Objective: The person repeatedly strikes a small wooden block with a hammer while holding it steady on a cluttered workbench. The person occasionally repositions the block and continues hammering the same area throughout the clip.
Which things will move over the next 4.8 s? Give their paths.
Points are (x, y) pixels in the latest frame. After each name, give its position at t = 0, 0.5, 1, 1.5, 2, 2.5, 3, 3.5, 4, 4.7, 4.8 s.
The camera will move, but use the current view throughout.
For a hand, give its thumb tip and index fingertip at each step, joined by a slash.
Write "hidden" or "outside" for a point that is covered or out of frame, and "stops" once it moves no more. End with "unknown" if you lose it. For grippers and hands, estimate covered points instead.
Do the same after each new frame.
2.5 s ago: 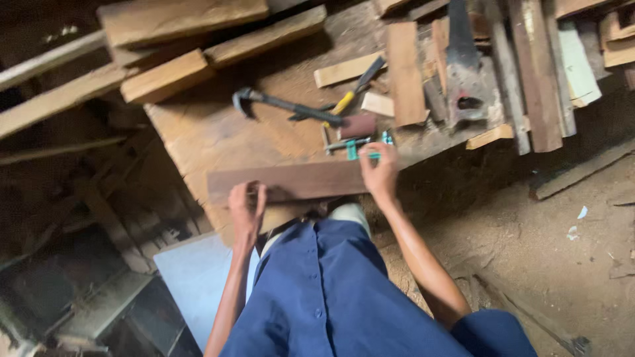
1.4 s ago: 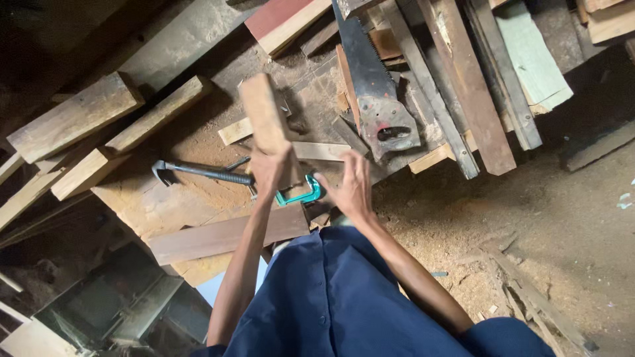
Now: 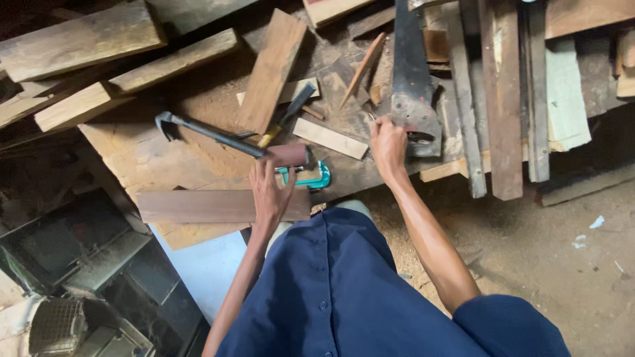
claw hammer: (206, 132) (206, 132) (206, 132) (206, 132) (206, 132) (206, 132) (190, 127) (346, 214) (345, 262) (331, 266) (330, 262)
long dark brown plank: (223, 205) (224, 208) (219, 220) (218, 217) (216, 211) (210, 227) (195, 223) (206, 219) (221, 220) (210, 218) (210, 216)
thin orange-brown wooden stick: (363, 69) (363, 69) (363, 69) (374, 73) (390, 145) hidden hidden hidden (334, 260) stops
small metal nail: hidden hidden (273, 210) (261, 214) (250, 220) (240, 226) (206, 240) hidden hidden hidden hidden
left hand: (292, 171)/(276, 157) (284, 219)/(289, 209) (267, 217)/(265, 213) (260, 215)/(257, 213) (261, 209)/(260, 203) (239, 232)/(240, 226) (207, 244)/(203, 237) (261, 220)/(262, 214) (291, 208)/(293, 203) (284, 212)/(288, 209) (284, 211)/(288, 208)
right hand: (374, 124)/(379, 124) (297, 211)/(299, 211) (280, 205)/(282, 208) (365, 107)/(354, 116) (366, 204)/(365, 194) (285, 212)/(290, 207) (218, 154)/(231, 150) (322, 244)/(325, 252) (332, 282)/(334, 295) (324, 292)/(327, 302) (322, 288)/(325, 300)

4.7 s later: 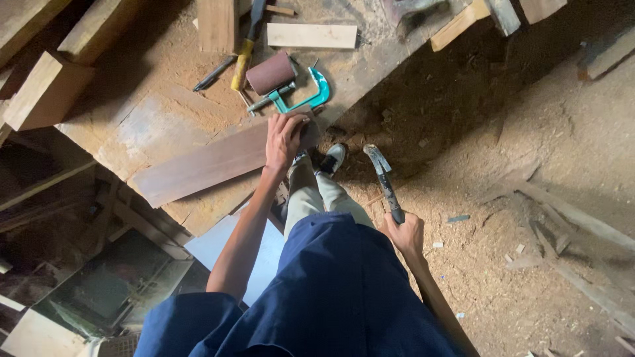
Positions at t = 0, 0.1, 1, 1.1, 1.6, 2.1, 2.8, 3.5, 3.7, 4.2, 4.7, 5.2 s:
claw hammer: (385, 183) (382, 179) (364, 118) (364, 110) (354, 179) (355, 182) (339, 173) (347, 181) (346, 184) (345, 184) (354, 179) (352, 179)
long dark brown plank: (226, 159) (225, 157) (227, 167) (229, 167) (235, 167) (235, 168) (237, 169) (238, 166) (240, 167) (237, 170) (222, 170) (223, 164)
left hand: (303, 126)/(305, 118) (303, 124)/(306, 117) (261, 118)/(258, 117) (261, 118)/(257, 110) (254, 116)/(251, 116) (258, 115)/(253, 118) (264, 120)/(258, 121) (262, 113)/(257, 115) (264, 114)/(258, 115) (269, 120)/(264, 120) (253, 115)/(249, 115) (268, 120)/(272, 113)
right hand: (387, 213)/(396, 224) (384, 210)/(393, 222) (358, 145)/(365, 165) (357, 149)/(358, 160) (349, 217)/(357, 228) (354, 222)/(358, 231) (340, 211)/(350, 223) (345, 218)/(355, 233) (344, 219)/(354, 234) (345, 222)/(354, 235) (352, 214)/(357, 225) (352, 216)/(359, 229)

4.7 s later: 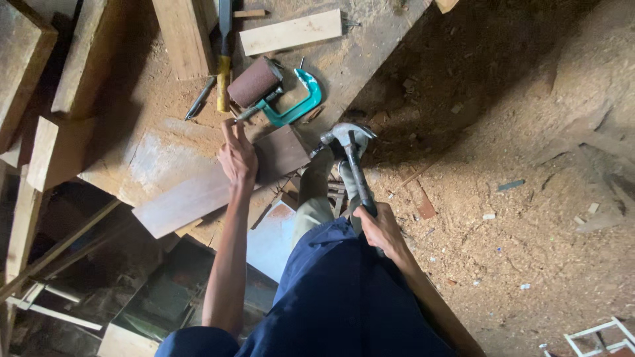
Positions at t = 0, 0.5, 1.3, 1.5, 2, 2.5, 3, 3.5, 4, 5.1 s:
claw hammer: (357, 171) (353, 172) (340, 175) (332, 173) (341, 171) (332, 165) (334, 164) (347, 175) (342, 162) (348, 162)
long dark brown plank: (220, 182) (214, 181) (208, 177) (206, 179) (209, 178) (210, 177) (209, 177) (213, 174) (211, 176) (204, 178)
left hand: (239, 124)/(236, 123) (251, 129)/(253, 121) (281, 143)/(284, 130) (283, 140)/(285, 128) (287, 138)/(290, 125) (286, 141)/(288, 124) (285, 141)/(288, 124) (286, 142)/(291, 124) (288, 140)/(289, 124) (289, 136)/(276, 110)
right hand: (356, 210)/(362, 222) (356, 213)/(365, 226) (342, 212)/(351, 220) (334, 204)/(341, 208) (343, 207)/(351, 216) (337, 198)/(344, 202) (339, 199)/(346, 201) (337, 204)/(342, 210) (343, 198)/(350, 208) (342, 202)/(347, 216)

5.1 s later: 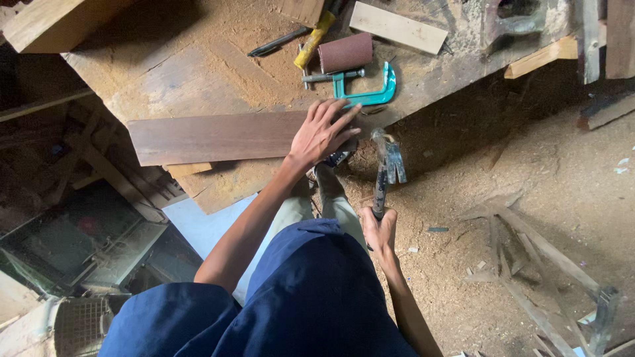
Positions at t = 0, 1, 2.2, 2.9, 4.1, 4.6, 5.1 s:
claw hammer: (384, 177) (374, 173) (387, 179) (380, 174) (374, 165) (396, 169) (408, 188)
left hand: (355, 133)/(358, 104) (347, 127)/(359, 101) (348, 125)/(358, 100) (348, 130)/(348, 97) (347, 122)/(343, 99) (348, 125)/(343, 101) (349, 127)/(342, 101)
right hand: (363, 210)/(366, 224) (361, 203)/(364, 214) (366, 205)/(366, 213) (371, 207)/(375, 221) (368, 202)/(371, 209) (375, 200)/(379, 212) (372, 203)/(373, 210)

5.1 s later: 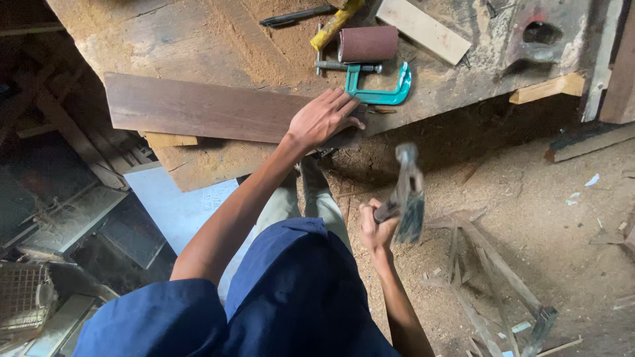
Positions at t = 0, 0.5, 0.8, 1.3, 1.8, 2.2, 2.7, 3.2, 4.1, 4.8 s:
claw hammer: (402, 198) (397, 195) (413, 198) (388, 196) (375, 172) (410, 192) (394, 169) (393, 148) (383, 155) (376, 165)
long dark brown plank: (230, 110) (232, 111) (233, 111) (232, 111) (229, 110) (237, 107) (243, 107) (238, 99) stops
left hand: (358, 127)/(355, 99) (357, 125)/(357, 101) (358, 127)/(357, 102) (356, 125)/(355, 102) (356, 122)/(355, 98) (352, 147)/(353, 88) (329, 151)/(346, 88) (325, 145)/(334, 82) (322, 151)/(333, 90) (325, 148)/(333, 89)
right hand: (364, 207)/(363, 214) (363, 207)/(365, 216) (371, 213)/(371, 222) (361, 204)/(364, 216) (356, 208)/(359, 218) (375, 219)/(373, 235) (368, 200)/(373, 225) (381, 188)/(386, 193) (377, 196)/(394, 192) (394, 200)/(411, 176)

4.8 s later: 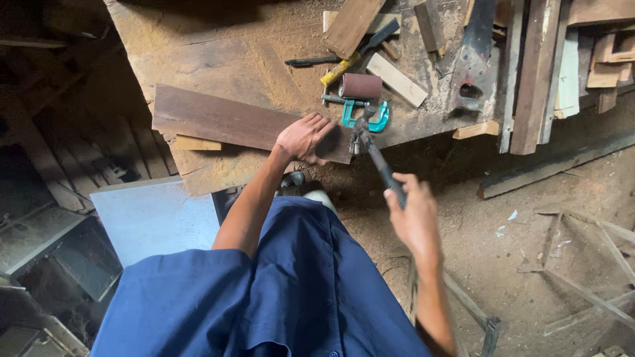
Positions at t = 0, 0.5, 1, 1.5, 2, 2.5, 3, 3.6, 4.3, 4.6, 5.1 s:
claw hammer: (378, 162) (382, 146) (403, 152) (423, 182) (409, 168) (402, 168) (413, 203) (409, 196) (345, 204) stops
long dark brown plank: (252, 124) (251, 128) (242, 131) (240, 128) (251, 123) (251, 123) (251, 123) (251, 123) (235, 119) stops
left hand: (322, 166)/(332, 119) (323, 169)/(331, 120) (312, 172)/(318, 127) (311, 164)/(317, 118) (358, 143)/(351, 153) (415, 134)/(395, 144) (400, 117)/(404, 113) (405, 105)/(409, 99) (325, 136)/(328, 133) (325, 136)/(327, 133) (322, 140)/(331, 133)
right hand: (393, 186)/(404, 169) (397, 160)/(396, 169) (429, 135)/(425, 153) (459, 203)/(451, 213) (474, 207)/(460, 209) (400, 191)/(401, 195) (403, 220)/(404, 234) (398, 210)/(396, 224) (333, 220)/(333, 235) (328, 224)/(326, 232) (331, 225)/(331, 242)

